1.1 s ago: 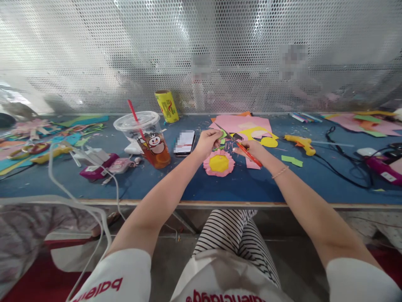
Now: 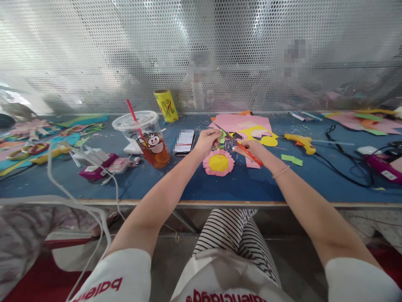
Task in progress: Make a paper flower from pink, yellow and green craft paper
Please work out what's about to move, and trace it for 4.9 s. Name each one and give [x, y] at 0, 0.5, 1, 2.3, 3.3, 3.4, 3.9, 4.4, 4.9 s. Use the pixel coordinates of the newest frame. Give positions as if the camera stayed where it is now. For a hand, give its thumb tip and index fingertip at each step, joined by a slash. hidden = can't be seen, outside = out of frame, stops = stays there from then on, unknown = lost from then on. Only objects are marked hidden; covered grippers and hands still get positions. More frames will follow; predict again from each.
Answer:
red and yellow scissors: [239, 144] [244, 140] [239, 142] [239, 144] [239, 144] [239, 144] [240, 143] [252, 143] [262, 143]
small green paper piece: [222, 136] [221, 134] [220, 129] [220, 129] [222, 131] [222, 131] [223, 132] [226, 136] [232, 143]
left hand: [225, 133]/[221, 137] [221, 131]/[217, 131] [219, 130]/[215, 129] [222, 128]/[219, 130] [223, 132]/[221, 132] [223, 132]/[220, 132] [224, 132]/[221, 132] [225, 138]/[224, 137] [232, 147]/[231, 145]
right hand: [231, 148]/[246, 153] [235, 141]/[245, 148] [234, 146]/[240, 149] [231, 148]/[243, 153] [231, 146]/[242, 154] [231, 146]/[243, 153] [232, 145]/[241, 153] [251, 148]/[258, 148] [235, 145]/[231, 140]

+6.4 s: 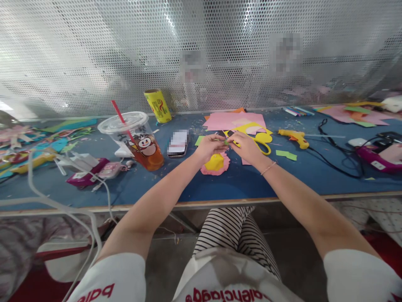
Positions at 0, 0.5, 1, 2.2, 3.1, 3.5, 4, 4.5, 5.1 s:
right hand: [230, 144]/[227, 144] [233, 145]/[224, 145] [233, 134]/[233, 134] [228, 142]/[230, 146] [231, 143]/[230, 144] [230, 141]/[234, 138] [230, 142]/[232, 138] [231, 141]/[228, 141] [232, 144]/[228, 144]

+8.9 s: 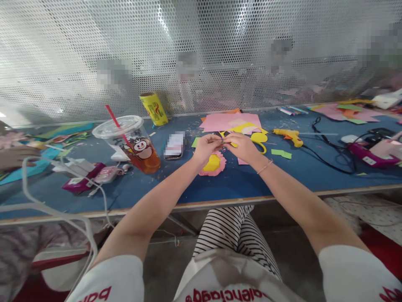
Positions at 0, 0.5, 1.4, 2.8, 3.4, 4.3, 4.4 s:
right hand: [226, 145]/[221, 145] [226, 143]/[223, 145] [227, 142]/[227, 140] [227, 141]/[223, 142] [229, 145]/[221, 146] [226, 140]/[224, 138] [225, 141]/[224, 137]

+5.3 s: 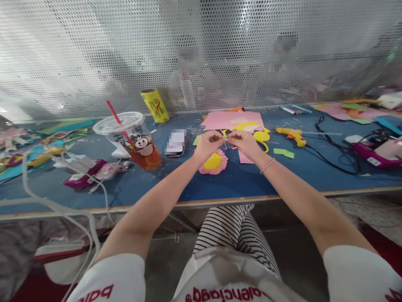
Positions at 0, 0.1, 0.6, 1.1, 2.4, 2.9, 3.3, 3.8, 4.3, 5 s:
left hand: [227, 141]/[223, 141] [228, 141]/[223, 141] [229, 143]/[226, 141] [226, 141]/[224, 139] [225, 135]/[222, 136] [223, 131]/[221, 135] [225, 139]/[222, 139] stops

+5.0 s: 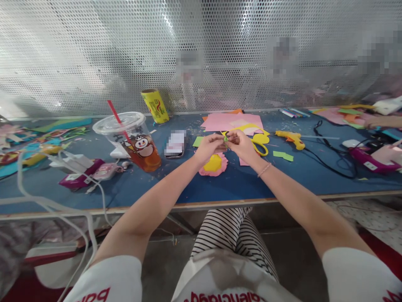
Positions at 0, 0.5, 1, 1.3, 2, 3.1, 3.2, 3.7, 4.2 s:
left hand: [226, 141]/[226, 140] [226, 142]/[225, 142] [228, 145]/[227, 143] [230, 149]/[229, 144] [229, 146]/[226, 141] [226, 138]/[222, 138] stops
right hand: [225, 143]/[228, 136] [226, 146]/[222, 142] [229, 145]/[225, 143] [228, 145]/[226, 144] [226, 141]/[230, 140] [223, 141]/[229, 144] stops

